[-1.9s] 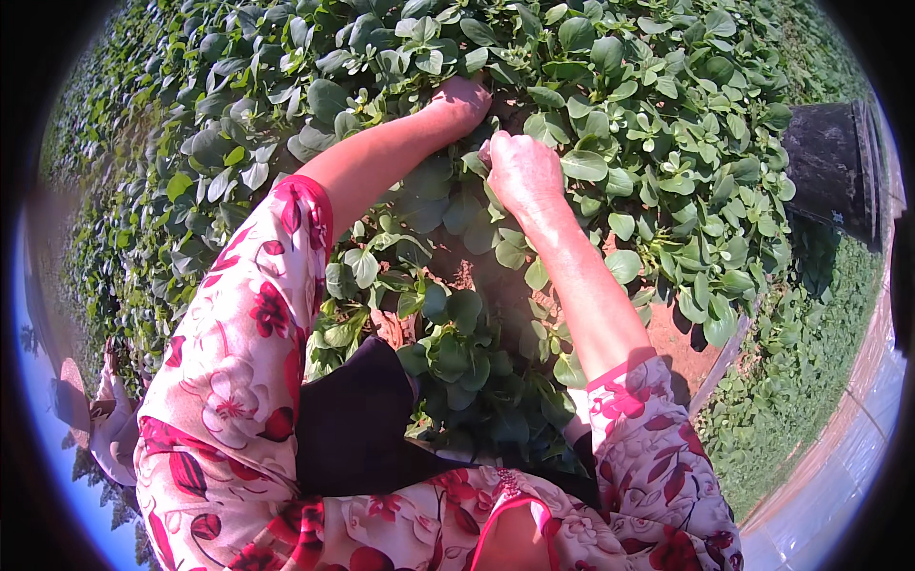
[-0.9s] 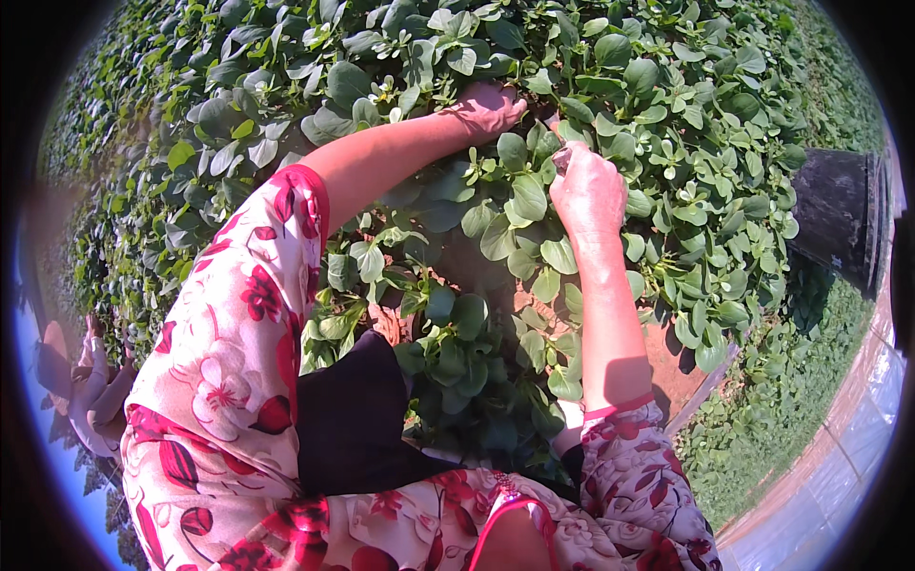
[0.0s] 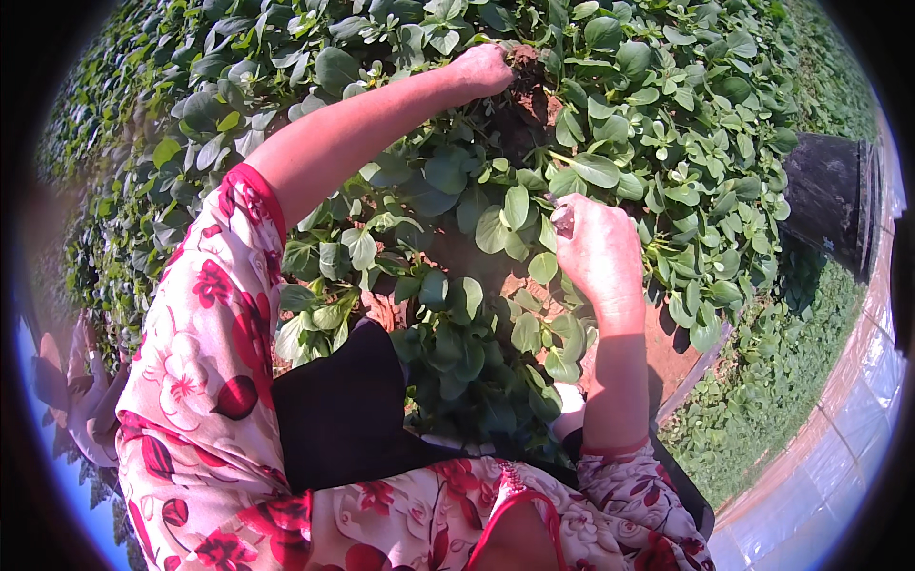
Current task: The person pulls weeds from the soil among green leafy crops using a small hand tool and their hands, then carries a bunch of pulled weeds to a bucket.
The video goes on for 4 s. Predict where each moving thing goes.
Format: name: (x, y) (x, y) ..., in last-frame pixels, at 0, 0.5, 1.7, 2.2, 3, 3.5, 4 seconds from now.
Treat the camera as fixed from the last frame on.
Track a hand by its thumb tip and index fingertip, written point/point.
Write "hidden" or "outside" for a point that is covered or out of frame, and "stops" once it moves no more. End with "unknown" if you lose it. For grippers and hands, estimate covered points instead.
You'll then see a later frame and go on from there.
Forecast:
small metal weeding tool: (558, 213) (550, 202) (542, 213) (555, 213) (508, 160) (491, 161) (494, 187)
bunch of weeds with roots: (515, 60) (521, 133) (521, 143) (511, 100) (467, 100) (468, 96) (458, 85)
left hand: (514, 74)/(514, 72) (495, 152)/(498, 143) (492, 150)/(492, 138) (490, 114)/(482, 102) (451, 110)/(450, 109) (450, 110)/(450, 109) (466, 123)/(438, 89)
right hand: (567, 225)/(560, 217) (556, 211)/(558, 210) (547, 221)/(544, 222) (549, 216)/(554, 209) (518, 177)/(516, 167) (497, 175)/(497, 174) (502, 205)/(501, 198)

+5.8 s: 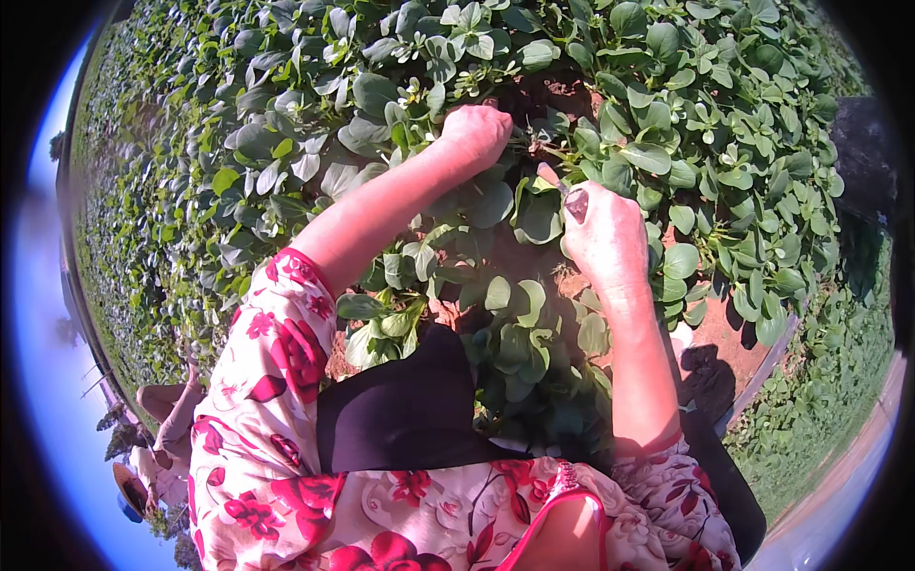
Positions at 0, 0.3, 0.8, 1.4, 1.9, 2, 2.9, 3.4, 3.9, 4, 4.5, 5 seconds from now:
small metal weeding tool: (562, 188) (541, 128) (539, 114) (552, 119) (548, 117) (541, 124) (521, 132) (524, 133) (531, 102) (525, 108) (510, 131) (503, 142)
bunch of weeds with roots: (426, 106) (413, 106) (423, 114) (422, 119) (417, 112) (414, 110) (405, 106) (406, 112) (382, 123) (376, 128) (398, 101) (382, 113)
left hand: (496, 135)/(489, 138) (474, 135)/(480, 119) (484, 149)/(485, 137) (491, 129)/(504, 105) (478, 126)/(486, 111) (474, 136)/(482, 115) (477, 112)/(470, 120) (454, 145)/(453, 140) (441, 126)/(439, 127) (437, 130)/(434, 132) (455, 98)/(454, 96) (443, 99)/(436, 110)
right hand: (574, 201)/(578, 204) (558, 143)/(555, 138) (562, 133)/(555, 123) (569, 137)/(572, 121) (565, 133)/(566, 122) (560, 139)/(559, 131) (540, 151)/(532, 138) (539, 148)/(533, 138) (547, 115)/(542, 111) (546, 119)/(543, 116) (516, 136)/(520, 132) (511, 149)/(516, 151)

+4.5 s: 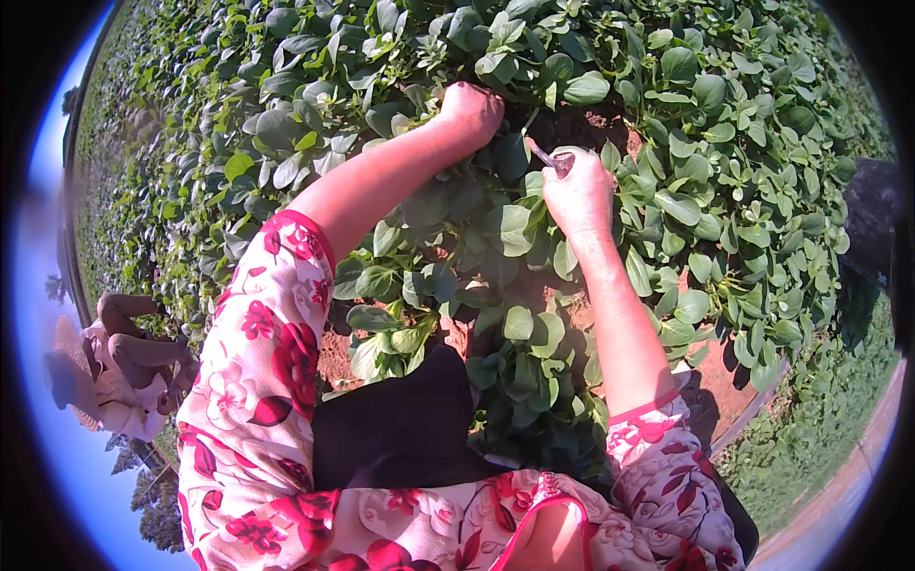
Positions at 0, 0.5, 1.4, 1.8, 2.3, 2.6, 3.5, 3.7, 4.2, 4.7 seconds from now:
small metal weeding tool: (546, 157) (539, 168) (527, 183) (551, 200) (535, 218) (520, 192) (513, 169) (512, 182) (470, 170) (477, 179)
bunch of weeds with roots: (429, 106) (412, 117) (404, 18) (479, 83) (403, 169) (405, 152) (330, 63) (434, 77) (380, 130) (420, 121)
left hand: (489, 112)/(487, 109) (478, 112)/(468, 121) (420, 29)/(407, 29) (471, 100)/(464, 73) (469, 184)/(462, 188) (466, 161)/(460, 164) (363, 78)/(363, 57) (416, 98)/(422, 84) (430, 129)/(427, 132) (423, 144)/(420, 133)
right hand: (553, 163)/(555, 160) (547, 177)/(551, 179) (544, 191)/(530, 169) (564, 220)/(563, 207) (547, 228)/(542, 223) (523, 200)/(524, 196) (533, 210)/(530, 188) (532, 210)/(526, 191) (474, 181)/(477, 175) (496, 198)/(493, 192)

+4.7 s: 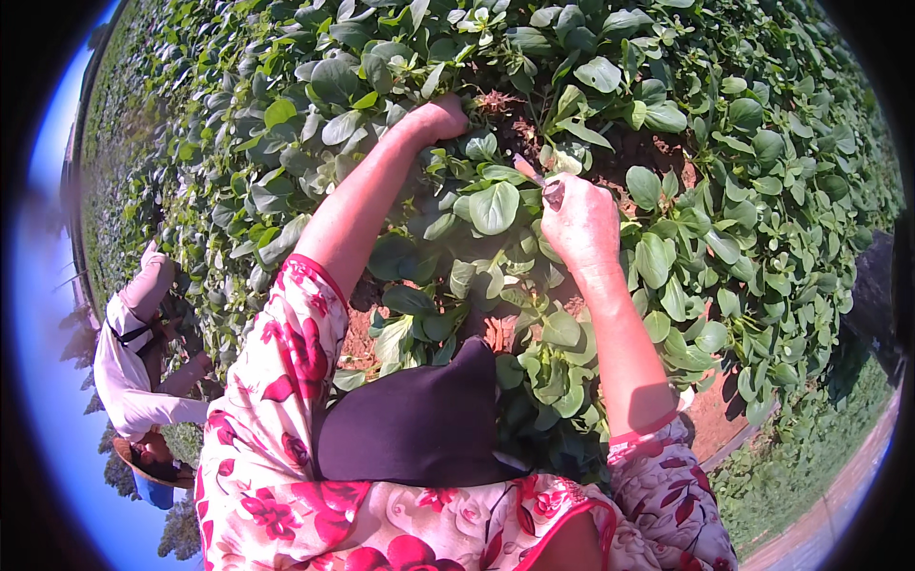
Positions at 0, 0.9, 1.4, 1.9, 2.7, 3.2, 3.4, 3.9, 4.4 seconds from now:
small metal weeding tool: (538, 177) (541, 153) (533, 149) (536, 146) (586, 124) (581, 116) (589, 118) (610, 105) (594, 100)
bunch of weeds with roots: (475, 106) (458, 83) (510, 99) (505, 95) (537, 93) (540, 91) (541, 90) (544, 88) (517, 111)
left hand: (476, 129)/(471, 118) (479, 106)/(478, 95) (508, 106)/(499, 91) (466, 115)/(466, 100) (535, 88)/(540, 79) (543, 73)/(551, 57) (550, 83)/(554, 64) (536, 86)/(535, 57) (495, 101)/(506, 80)
right hand: (554, 200)/(550, 194) (558, 191)/(556, 179) (533, 160)/(538, 157) (539, 159)/(546, 150) (583, 135)/(591, 132) (578, 127)/(580, 115) (605, 137)/(595, 117) (616, 110)/(618, 105) (603, 113)/(604, 101)

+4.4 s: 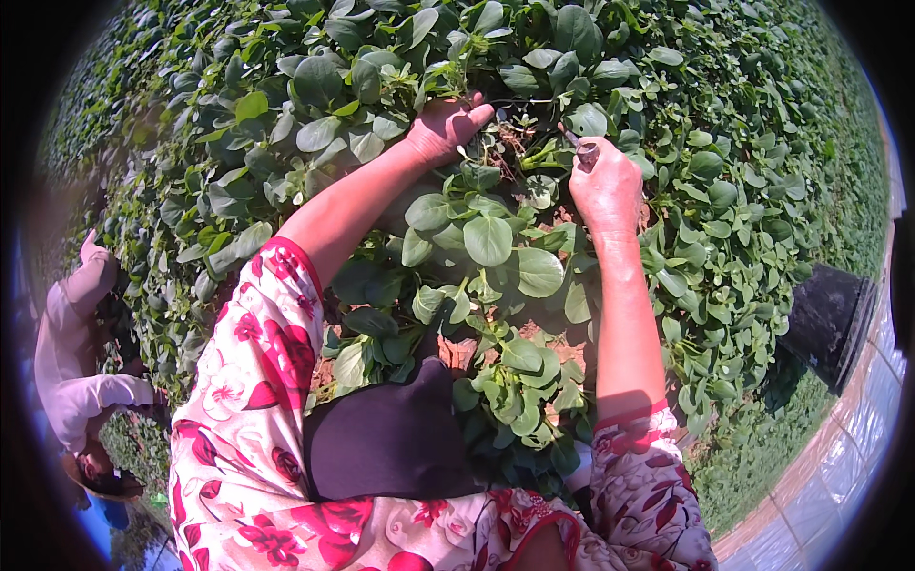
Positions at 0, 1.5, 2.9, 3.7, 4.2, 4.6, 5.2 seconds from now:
small metal weeding tool: (576, 143) (563, 139) (520, 116) (546, 119) (547, 119) (599, 122) (557, 92)
bunch of weeds with roots: (493, 140) (507, 130) hidden hidden (495, 130) (519, 136) (507, 116)
left hand: (473, 126)/(489, 108) (486, 119)/(483, 116) (493, 100)/(505, 69) (501, 89)/(496, 68) (470, 115)/(475, 106) (521, 109)/(517, 98) (532, 83)/(533, 73)
right hand: (583, 156)/(585, 145) (568, 150)/(560, 131) (522, 128)/(523, 123) (547, 125)/(543, 116) (558, 131)/(551, 119) (612, 148)/(612, 139) (563, 112)/(562, 104)

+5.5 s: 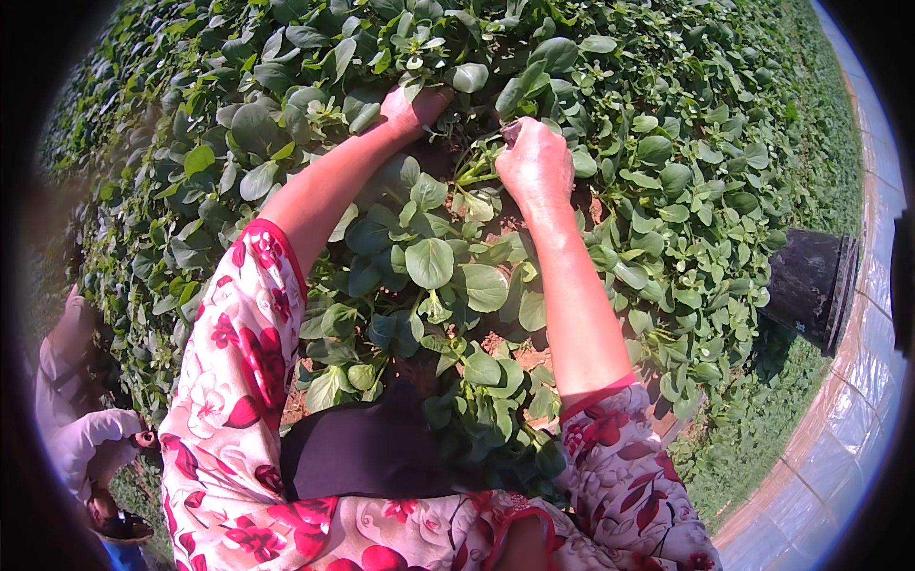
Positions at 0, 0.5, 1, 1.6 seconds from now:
small metal weeding tool: (509, 133) (493, 142) (477, 162) (459, 255)
bunch of weeds with roots: (440, 126) (420, 110) (395, 93) (324, 116)
left hand: (452, 102)/(451, 89) (457, 96)/(475, 85) (401, 105)/(403, 97) (294, 50)/(280, 39)
right hand: (514, 149)/(511, 137) (508, 153)/(502, 141) (508, 202)/(505, 181) (515, 291)/(493, 267)

